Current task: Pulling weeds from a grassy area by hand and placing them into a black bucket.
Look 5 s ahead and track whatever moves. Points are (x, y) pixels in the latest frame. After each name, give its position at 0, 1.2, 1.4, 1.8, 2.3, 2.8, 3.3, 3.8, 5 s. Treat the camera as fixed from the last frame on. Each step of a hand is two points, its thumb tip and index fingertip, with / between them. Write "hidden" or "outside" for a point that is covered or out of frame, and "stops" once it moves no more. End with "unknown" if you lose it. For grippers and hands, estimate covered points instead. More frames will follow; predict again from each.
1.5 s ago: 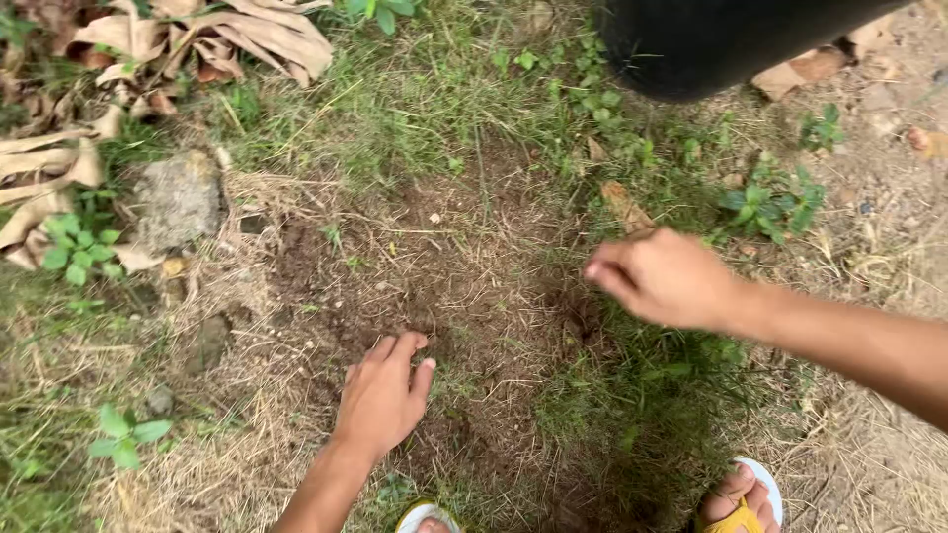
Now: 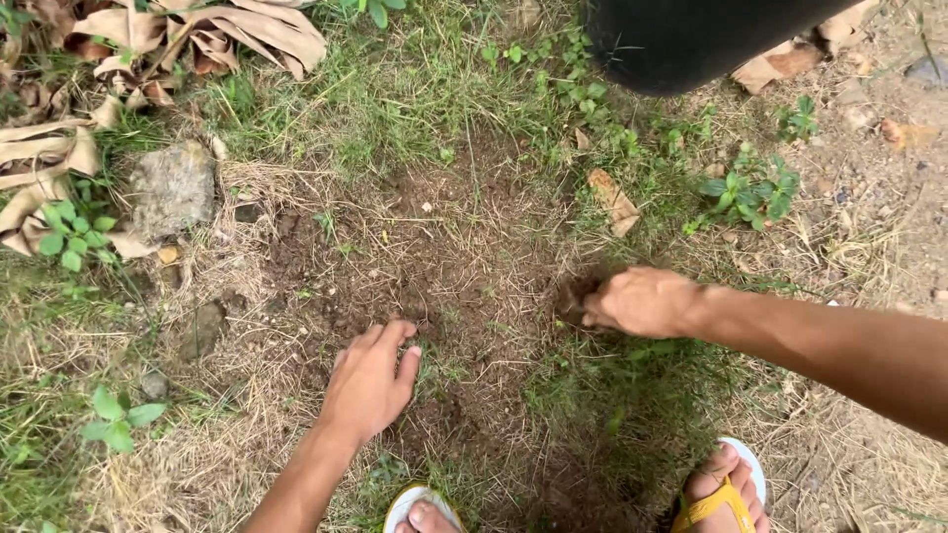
small grass tuft with brown roots: (581, 301) (581, 126) outside (753, 17) hidden hidden hidden hidden hidden
grass clump with long trailing roots: (578, 388) (578, 388) (578, 388) (578, 388) (578, 388) (578, 388) (578, 388) (563, 376) (414, 220)
left hand: (410, 351)/(409, 330) (415, 369)/(406, 342) (433, 346)/(424, 318) (467, 307)/(462, 275) (482, 287)/(474, 258) (454, 377)/(451, 355) (464, 433)/(463, 415) (448, 407)/(447, 391) (321, 321)/(317, 297)
right hand: (592, 315)/(622, 313) (590, 168)/(610, 144) (744, 20)/outside (778, 1)/outside (745, 57)/(741, 31) (536, 308)/(553, 291) (570, 434)/(524, 412) (564, 391)/(564, 385) (398, 215)/(431, 207)

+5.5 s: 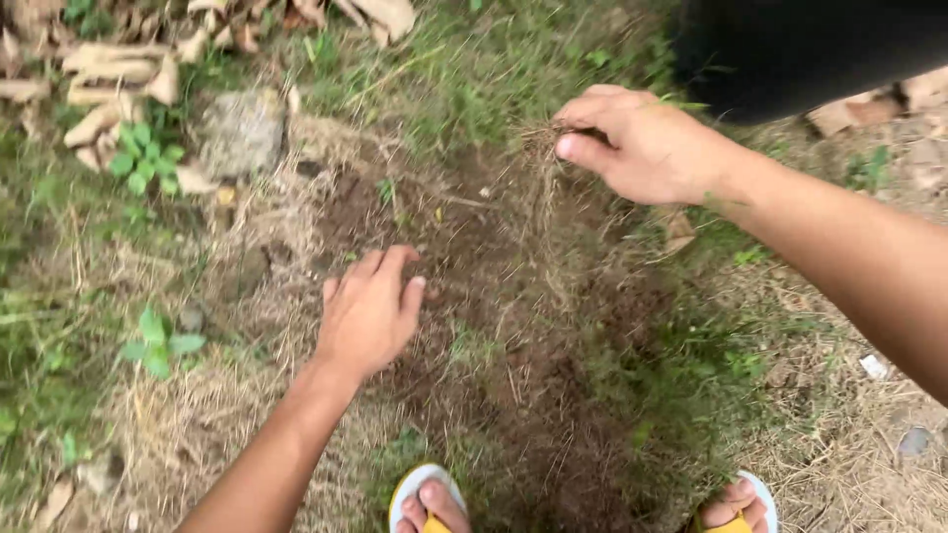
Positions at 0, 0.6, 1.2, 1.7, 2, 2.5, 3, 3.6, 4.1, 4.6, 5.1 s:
grass clump with long trailing roots: (548, 166) (640, 104) outside (869, 28) hidden hidden hidden hidden hidden hidden hidden
grass clump with dry pale stalks: (652, 400) (652, 400) (652, 400) (652, 400) (652, 400) (652, 400) (652, 400) (595, 345) (613, 379) (630, 385) (636, 362)
left hand: (416, 280)/(409, 254) (440, 297)/(434, 268) (451, 291)/(447, 270) (497, 294)/(494, 270) (506, 288)/(501, 265) (484, 335)/(482, 314) (476, 369)/(476, 350) (475, 376)/(474, 360) stops
right hand: (561, 145)/(561, 135) (675, 98)/(662, 127) outside outside outside (603, 328)/(598, 291) (610, 433)/(556, 419) (596, 395)/(599, 357) (646, 382)/(656, 380) (639, 409)/(677, 413) (667, 407)/(609, 375)

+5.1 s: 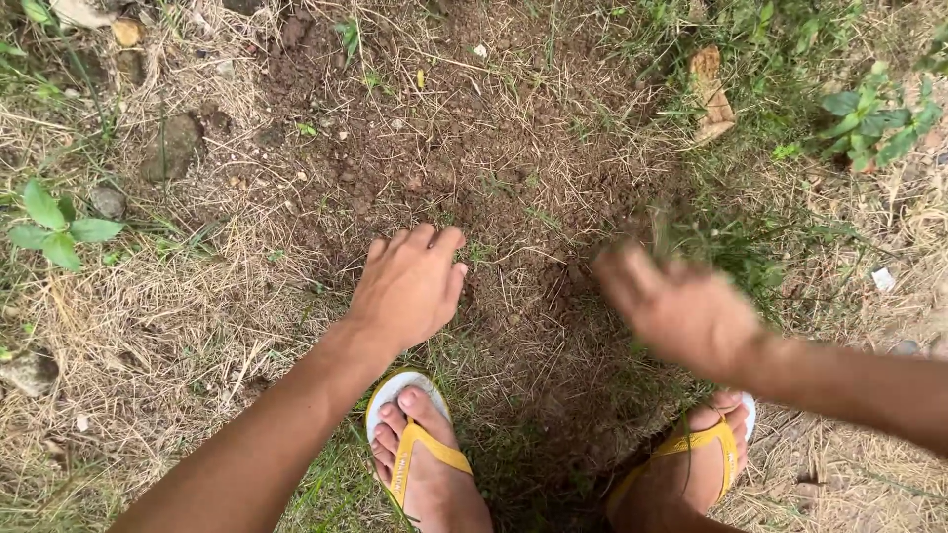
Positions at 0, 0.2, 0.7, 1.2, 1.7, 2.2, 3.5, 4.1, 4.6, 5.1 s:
grass clump with dry pale stalks: (652, 252) (655, 296) (638, 273) (616, 275) (598, 225) (627, 115) outside hidden hidden hidden
leafy green weed clump with soil-covered roots: (726, 252) (726, 252) (726, 252) (726, 252) (726, 252) (726, 252) (726, 252) (726, 252) (726, 252) (754, 164)
left hand: (457, 267)/(454, 245) (462, 269)/(459, 246) (465, 264)/(462, 241) (479, 254)/(476, 226) (478, 223)/(472, 190) (463, 167)/(450, 120) (579, 48)/outside (634, 78)/(628, 26) (648, 124)/(653, 85) (648, 126)/(646, 95)
right hand: (663, 293)/(605, 255) (645, 336)/(599, 300) (636, 301)/(656, 280) (612, 302)/(643, 298) (620, 215)/(643, 216) (653, 104)/(649, 92) outside outside (756, 260)/(730, 221) (736, 212)/(696, 167)

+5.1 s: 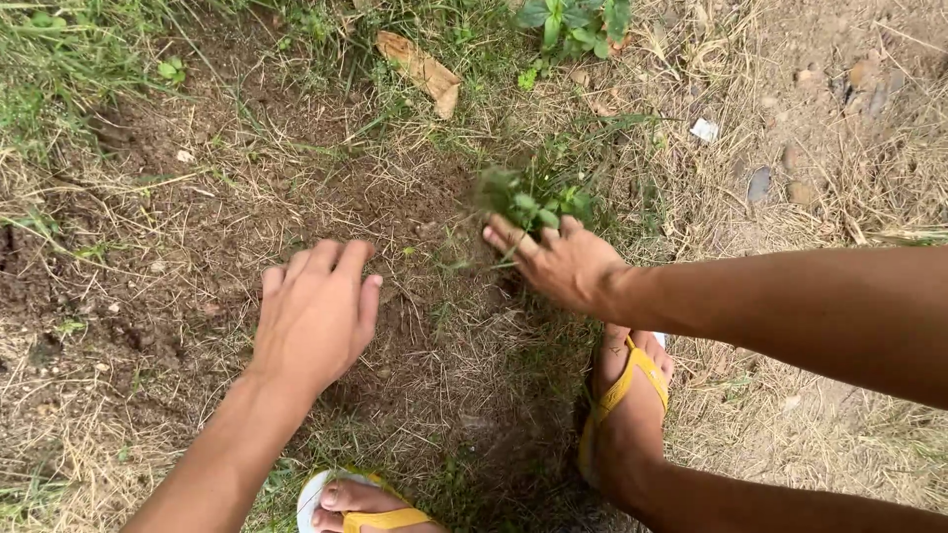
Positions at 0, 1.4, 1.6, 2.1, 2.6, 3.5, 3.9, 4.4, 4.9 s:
leafy green weed clump with soil-covered roots: (536, 204) (499, 175) (457, 169) (318, 128) outside hidden hidden hidden hidden
small wispy grass tuft: hidden hidden hidden hidden hidden (277, 457) (277, 457) (277, 457) (158, 355)
left hand: (372, 280)/(365, 252) (331, 300)/(284, 241) (296, 301)/(239, 244) (142, 359)/(28, 307) (105, 252)/outside (54, 333)/outside (60, 460)/outside (137, 513)/(91, 480) (152, 523)/(116, 492)
right hand: (543, 253)/(489, 237) (515, 163)/(548, 152) (481, 153)/(530, 164) (350, 93)/(335, 55) outside outside (49, 128)/(29, 94) (259, 428)/(237, 436) (238, 380)/(228, 344)

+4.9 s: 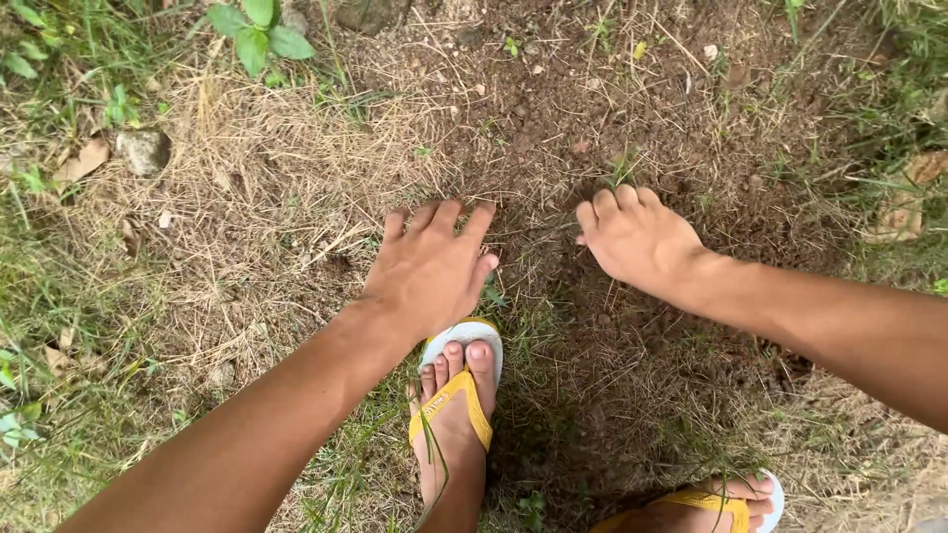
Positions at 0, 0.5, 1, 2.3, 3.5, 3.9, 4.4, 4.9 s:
small wispy grass tuft: (615, 181) (589, 236) (647, 211) outside hidden hidden hidden hidden
left hand: (488, 263)/(484, 210) (495, 261)/(492, 208) (503, 255)/(500, 201) (736, 172)/(760, 41) outside (907, 275)/outside (811, 224)/(860, 156) (823, 218)/(873, 151)
right hand: (583, 243)/(601, 214) (578, 265)/(591, 252) (663, 226)/(665, 215) outside unknown

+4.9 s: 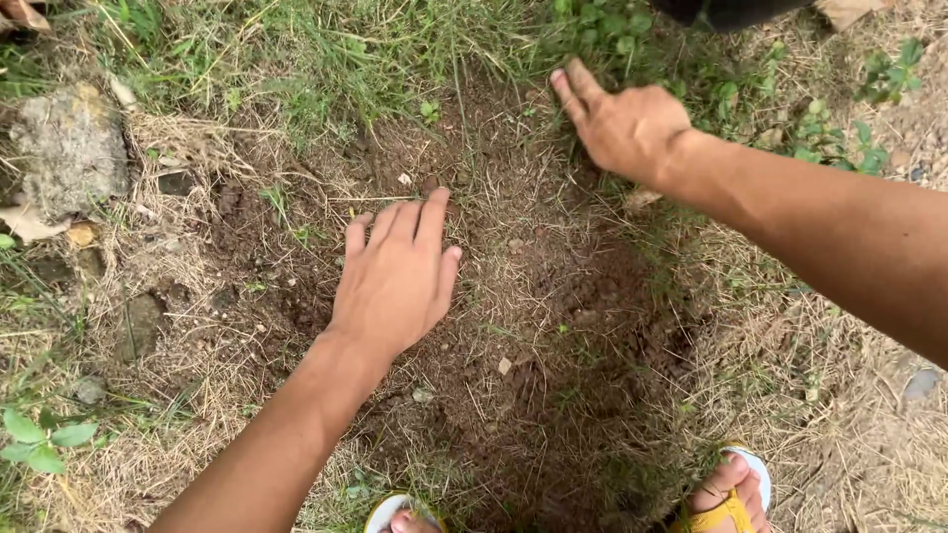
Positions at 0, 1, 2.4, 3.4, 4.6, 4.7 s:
weed bunch with tangled roots: (600, 81) (584, 60) (543, 231) outside hidden hidden
left hand: (451, 248)/(436, 189) (425, 197)/(403, 132) (372, 259)/(319, 180) (410, 288)/(364, 202) (551, 303)/(553, 240) (543, 320)/(544, 263)
right hand: (609, 107)/(555, 81) (596, 74)/(617, 59) (557, 247)/(577, 240) outside (729, 475)/(746, 452) (715, 474)/(730, 451)

